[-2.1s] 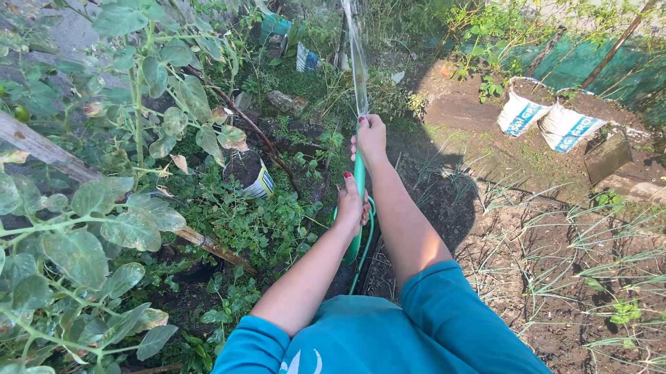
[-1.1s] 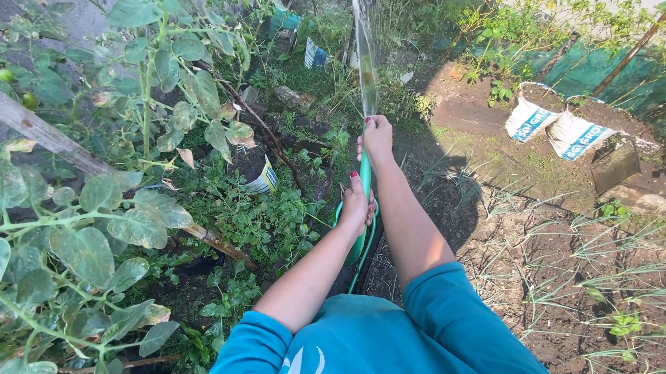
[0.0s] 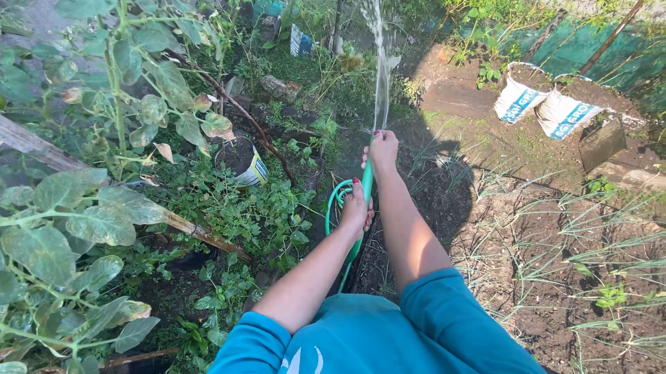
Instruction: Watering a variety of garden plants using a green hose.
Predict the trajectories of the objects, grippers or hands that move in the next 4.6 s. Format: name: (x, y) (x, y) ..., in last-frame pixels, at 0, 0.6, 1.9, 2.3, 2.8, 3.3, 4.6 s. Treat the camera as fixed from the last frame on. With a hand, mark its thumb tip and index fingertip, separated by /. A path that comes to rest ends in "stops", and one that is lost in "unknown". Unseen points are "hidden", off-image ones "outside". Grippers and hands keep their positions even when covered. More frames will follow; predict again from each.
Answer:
green garden hose: (367, 181) (388, 197) (315, 259) (317, 258) (306, 263) (272, 285) (332, 265)
left hand: (356, 180)/(369, 205) (376, 194)/(389, 222) (304, 263)/(327, 278) (307, 264)/(332, 278) (295, 271)/(323, 283) (263, 296)/(292, 301) (323, 264)/(334, 291)
right hand: (378, 131)/(375, 133) (396, 146)/(393, 148) (295, 219)/(292, 219) (295, 217)/(293, 218) (278, 225)/(277, 225) (237, 253)/(235, 254) (338, 220)/(335, 221)

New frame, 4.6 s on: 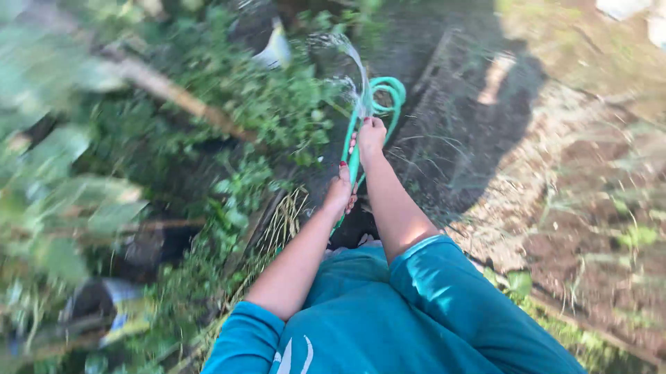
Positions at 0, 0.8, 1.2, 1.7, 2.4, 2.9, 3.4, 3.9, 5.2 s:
green garden hose: (354, 166) (418, 172) (388, 228) (387, 248) (428, 191) (448, 199) (450, 201) (433, 225) (399, 282)
left hand: (344, 164)/(352, 191) (415, 164)/(404, 191) (390, 220)/(374, 241) (389, 241)/(376, 260) (424, 180)/(413, 209) (442, 190)/(429, 218) (445, 190)/(434, 216) (434, 210)/(416, 235) (408, 269)/(383, 284)
right hand: (367, 118)/(363, 119) (462, 137)/(458, 132) (414, 211)/(408, 208) (405, 233)/(398, 233) (466, 155)/(459, 153) (499, 161)/(496, 160) (498, 166)/(497, 165) (474, 201)/(468, 201) (429, 275)/(425, 267)

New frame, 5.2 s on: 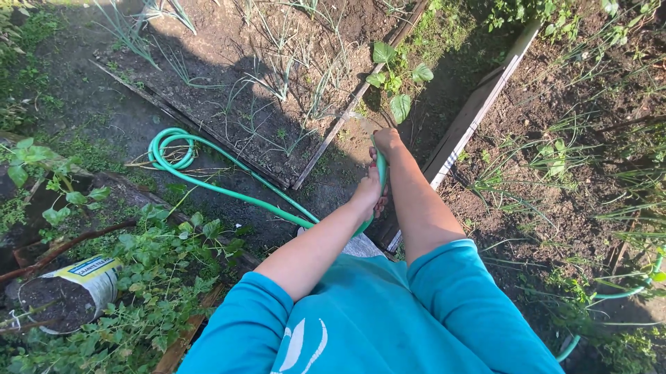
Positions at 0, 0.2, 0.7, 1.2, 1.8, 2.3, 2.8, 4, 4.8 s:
green garden hose: (381, 169) (367, 152) (310, 85) (308, 34) (318, 27) (337, 46) (338, 45) (367, 73) (402, 109)
left hand: (372, 162)/(384, 188) (357, 150)/(371, 177) (300, 90)/(325, 110) (298, 37)/(319, 62) (309, 31)/(331, 50) (328, 45)/(350, 69) (328, 45)/(351, 71) (359, 69)/(374, 98) (396, 101)/(406, 129)
right hand: (376, 138)/(368, 141) (356, 113)/(353, 119) (277, 19)/(275, 23) outside outside outside outside (355, 26)/(351, 26) (396, 73)/(390, 80)

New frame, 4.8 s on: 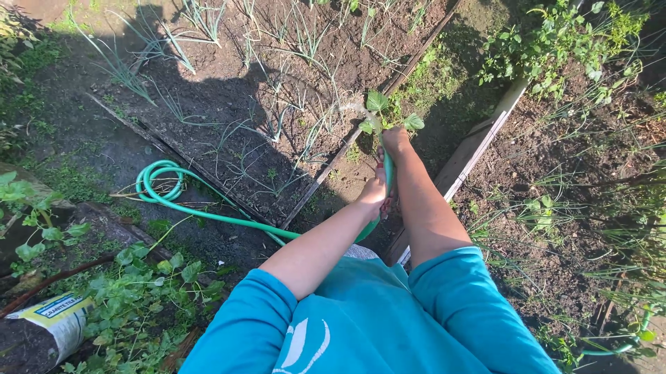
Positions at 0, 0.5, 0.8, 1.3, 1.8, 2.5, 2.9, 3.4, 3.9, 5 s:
green garden hose: (388, 169) (381, 169) (394, 181) (387, 175) (349, 127) (309, 141) (318, 170) (358, 221) (352, 237) (239, 176)
left hand: (381, 165)/(390, 193) (375, 168)/(383, 192) (388, 176)/(394, 204) (382, 170)/(388, 199) (341, 132)/(356, 155) (298, 146)/(322, 168) (306, 173)/(327, 197) (349, 221)/(359, 248) (342, 234)/(354, 261) (224, 183)/(258, 203)
right hand: (385, 131)/(379, 137) (375, 131)/(370, 136) (393, 146)/(387, 152) (384, 141)/(378, 146) (331, 71)/(327, 71) (279, 89)/(274, 88) (296, 122)/(292, 126) (352, 185)/(349, 190) (345, 206)/(342, 214) (196, 115)/(196, 120)

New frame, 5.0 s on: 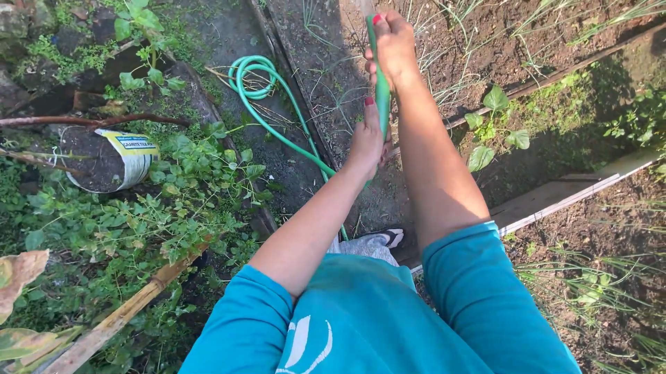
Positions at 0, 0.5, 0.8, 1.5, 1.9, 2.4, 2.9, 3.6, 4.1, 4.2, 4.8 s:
green garden hose: (382, 102) (349, 120) (347, 143) (357, 192) (368, 201) (489, 196) (522, 207) (519, 208) (511, 225) (518, 230) (561, 276)
left hand: (369, 101)/(384, 137) (336, 120)/(356, 145) (336, 142)/(354, 168) (348, 187)/(361, 213) (360, 197)/(369, 222) (485, 190)/(475, 219) (523, 203)/(509, 227) (498, 197)/(488, 221) (494, 206)/(478, 240) (502, 212)/(485, 245) (547, 254)/(523, 287)
right hand: (379, 18)/(371, 23) (334, 56)/(327, 57) (335, 91)/(330, 93) (351, 162)/(348, 167) (365, 176)/(362, 182) (530, 153)/(521, 150) (563, 166)/(556, 159) (628, 172)/(624, 164) (614, 181)/(633, 178) (625, 187)/(642, 185) outside

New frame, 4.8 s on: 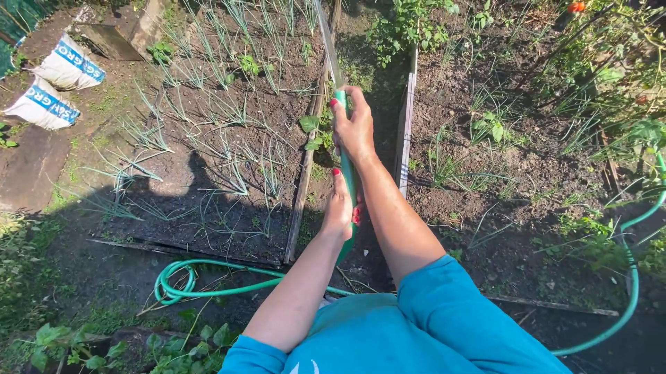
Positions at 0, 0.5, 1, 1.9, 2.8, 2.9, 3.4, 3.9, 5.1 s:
green garden hose: (347, 171) (356, 168) (358, 166) (343, 131) (339, 120) (338, 118) (335, 124) (332, 120) (323, 120)
left hand: (333, 171)/(356, 196) (341, 168)/(365, 192) (347, 165)/(368, 190) (331, 131)/(353, 156) (327, 119)/(352, 134) (326, 119)/(341, 127) (323, 126)/(345, 150) (318, 119)/(342, 147) (310, 121)/(333, 138)
right hand: (333, 103)/(339, 91) (340, 100)/(343, 92) (342, 100)/(346, 93) (336, 56)/(339, 51) (325, 41)/(329, 39) (322, 40)/(325, 39) (315, 55)/(318, 53) (318, 42)/(320, 38) (308, 45)/(313, 43)

